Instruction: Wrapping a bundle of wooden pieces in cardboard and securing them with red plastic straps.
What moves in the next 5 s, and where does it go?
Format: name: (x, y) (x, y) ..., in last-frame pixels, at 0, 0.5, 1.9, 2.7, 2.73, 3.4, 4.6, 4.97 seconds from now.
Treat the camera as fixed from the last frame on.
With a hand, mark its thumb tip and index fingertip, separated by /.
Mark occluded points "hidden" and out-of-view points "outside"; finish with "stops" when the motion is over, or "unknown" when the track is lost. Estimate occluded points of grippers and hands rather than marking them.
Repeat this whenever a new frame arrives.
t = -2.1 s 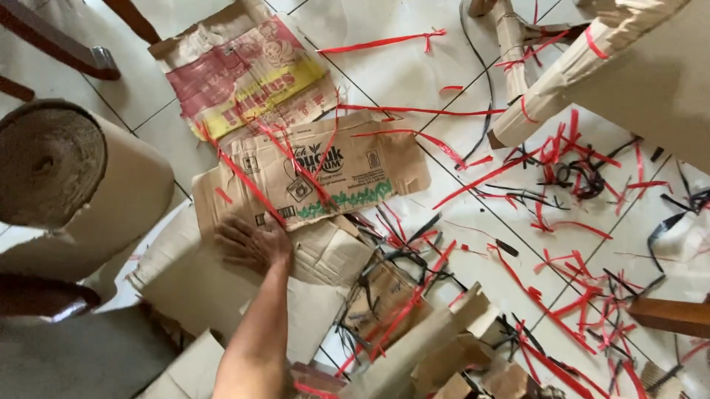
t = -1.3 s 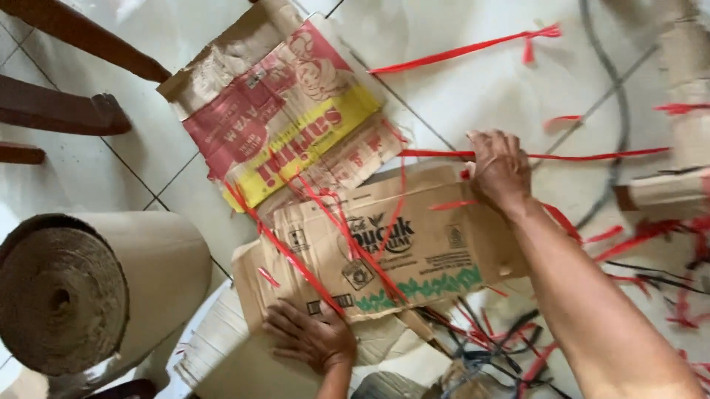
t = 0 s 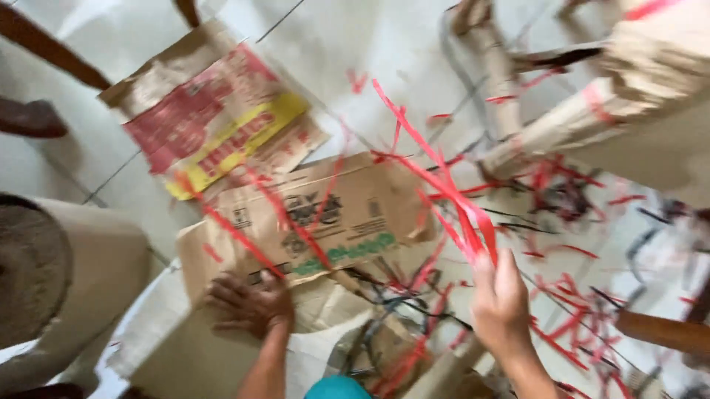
long red plastic straps: (455, 199) outside hidden outside outside hidden hidden outside
left hand: (266, 267)/(220, 272) (277, 272)/(226, 274) outside outside outside outside outside outside
right hand: (490, 255)/(489, 267) outside outside outside outside outside outside outside

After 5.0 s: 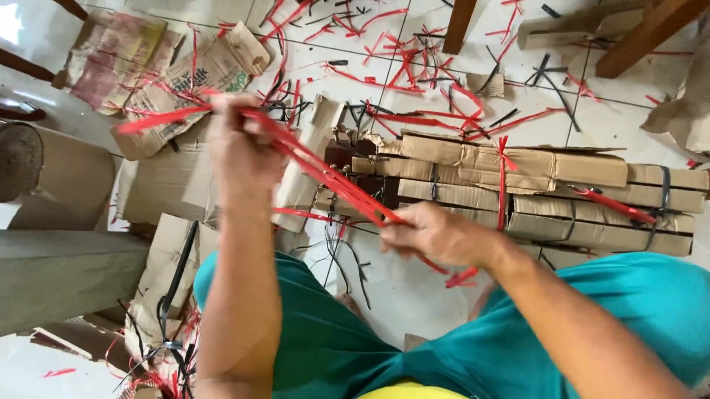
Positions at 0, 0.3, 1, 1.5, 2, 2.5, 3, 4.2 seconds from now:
long red plastic straps: (333, 180) (315, 174) (301, 173) (384, 229) (417, 226) (440, 217) (432, 225) (458, 192)
left hand: (229, 97)/(242, 110) (142, 133)/(150, 126) (95, 155)/(112, 131) (416, 184)/(435, 199) (446, 190)/(452, 219) (454, 203)/(450, 225) (452, 216)/(444, 234) (462, 194)/(464, 196)
right hand: (381, 227)/(391, 254) (424, 212)/(432, 234) (519, 201)/(517, 206) (452, 230)/(443, 229) (479, 213)/(474, 204) (470, 218)/(476, 206) (464, 219)/(437, 181) (475, 193)/(468, 160)

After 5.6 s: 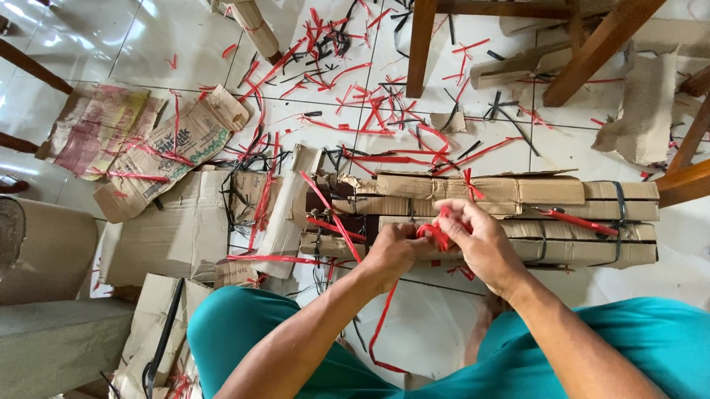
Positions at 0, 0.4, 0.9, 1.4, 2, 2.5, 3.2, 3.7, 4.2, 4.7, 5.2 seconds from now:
long red plastic straps: (430, 235) (417, 226) (426, 223) (432, 232) (427, 223) (433, 223) (446, 227) (470, 235) (482, 257) (459, 240) (413, 249)
red utility knife: (579, 222) (579, 222) (579, 222) (579, 222) (579, 222) (579, 222) (579, 222) (579, 222) (579, 222) (579, 222) (563, 215)
left hand: (448, 238)/(441, 240) (439, 226)/(431, 228) (452, 221)/(440, 220) (441, 219)/(438, 235) (439, 220)/(440, 244) (440, 216)/(442, 243) (434, 210)/(436, 236) (459, 248)/(458, 260) (466, 277)/(467, 285) (453, 246)/(455, 267) (421, 230)/(434, 234)
right hand: (442, 217)/(440, 208) (434, 234)/(455, 193) (446, 227)/(444, 220) (446, 224)/(444, 219) (443, 237)/(442, 227) (443, 235)/(442, 224) (464, 213)/(459, 210) (493, 195)/(490, 201) (502, 194)/(497, 197) (479, 196)/(468, 206) (548, 228)/(562, 203)

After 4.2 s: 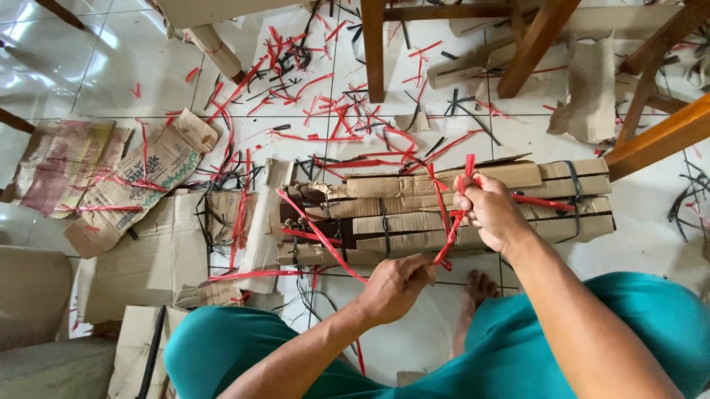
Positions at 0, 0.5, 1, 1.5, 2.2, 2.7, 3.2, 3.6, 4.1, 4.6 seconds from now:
long red plastic straps: (446, 244) (422, 230) (381, 245) (371, 258) (410, 229) (397, 278) (391, 276) (357, 287) (366, 291) (384, 284)
red utility knife: (539, 202) (539, 202) (522, 196) (507, 186) (452, 250) (449, 249) (446, 248) (572, 191) (592, 189) (555, 188)
left hand: (432, 265)/(435, 272) (417, 237)/(421, 256) (386, 225)/(399, 228) (377, 219)/(385, 220) (414, 229)/(419, 235) (412, 227)/(416, 266) (415, 238)/(404, 266) (364, 219)/(375, 229) (380, 224)/(389, 246) (391, 219)/(397, 234)
right hand: (457, 182)/(454, 185) (436, 186)/(428, 197) (511, 210)/(521, 185) (509, 206)/(516, 190) (445, 238)/(430, 219) (433, 253)/(416, 232) (441, 254)/(431, 218) (559, 197)/(577, 179) (573, 198)/(596, 191) (548, 202)/(563, 190)

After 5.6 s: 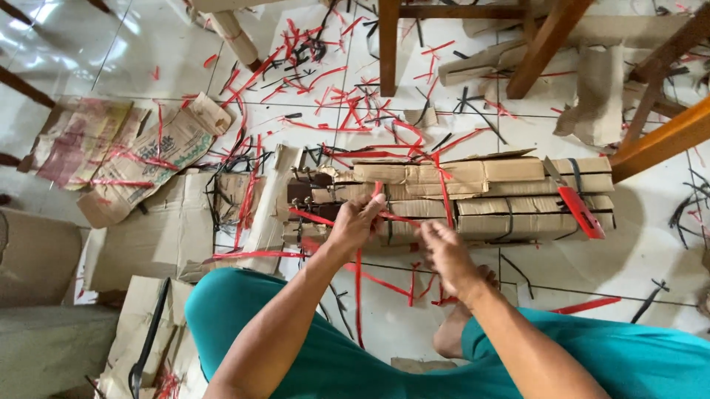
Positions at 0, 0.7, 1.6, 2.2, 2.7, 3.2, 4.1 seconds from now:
long red plastic straps: (372, 238) (354, 261) (359, 269) (419, 243) (519, 233) (547, 276) (428, 289)
left hand: (383, 199)/(381, 216) (342, 173)/(345, 180) (322, 185)/(328, 185) (299, 191)/(298, 199) (331, 222)/(323, 222) (391, 246)/(398, 232) (396, 235)/(401, 246)
right hand: (424, 226)/(420, 228) (368, 298)/(353, 306) (384, 291)/(387, 323) (489, 278)/(490, 291) (559, 253)/(556, 250) (492, 258)/(495, 253) (439, 269)/(416, 270)

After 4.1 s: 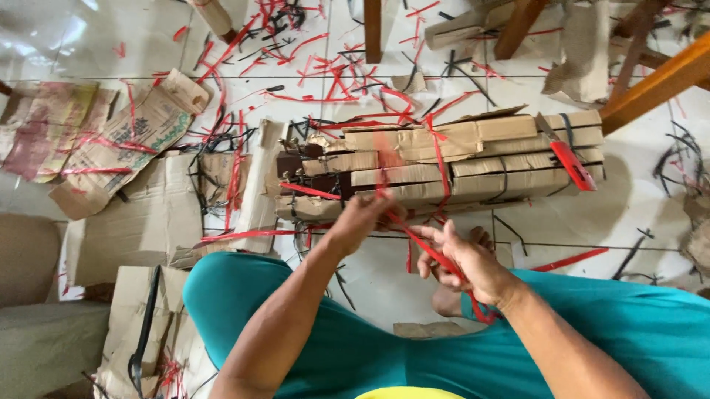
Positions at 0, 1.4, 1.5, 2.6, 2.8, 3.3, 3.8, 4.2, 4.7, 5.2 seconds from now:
long red plastic straps: (427, 249) (407, 244) (407, 241) (388, 279) (381, 284) (372, 286) (389, 293) stops
cardboard-wrapped bundle of wooden pieces: (442, 165) (442, 165) (440, 162) (437, 165) (439, 169) (442, 172) (441, 178) (443, 181) (445, 181) (448, 178)
left hand: (391, 200)/(396, 211) (268, 188)/(285, 203) (271, 184)/(291, 201) (284, 205)/(291, 214) (285, 211)/(292, 219) (286, 219)/(293, 222) (288, 229)/(295, 229) (290, 231)/(297, 229) (292, 223)/(300, 224) (302, 214)/(308, 222)
right hand: (437, 229)/(413, 234) (409, 223)/(402, 227) (407, 225)/(400, 230) (385, 256)/(384, 257) (373, 255)/(394, 254) (368, 290)/(376, 297) (386, 249)/(392, 262) (406, 260)/(419, 261) (428, 265)/(425, 264) (431, 273)/(429, 277)

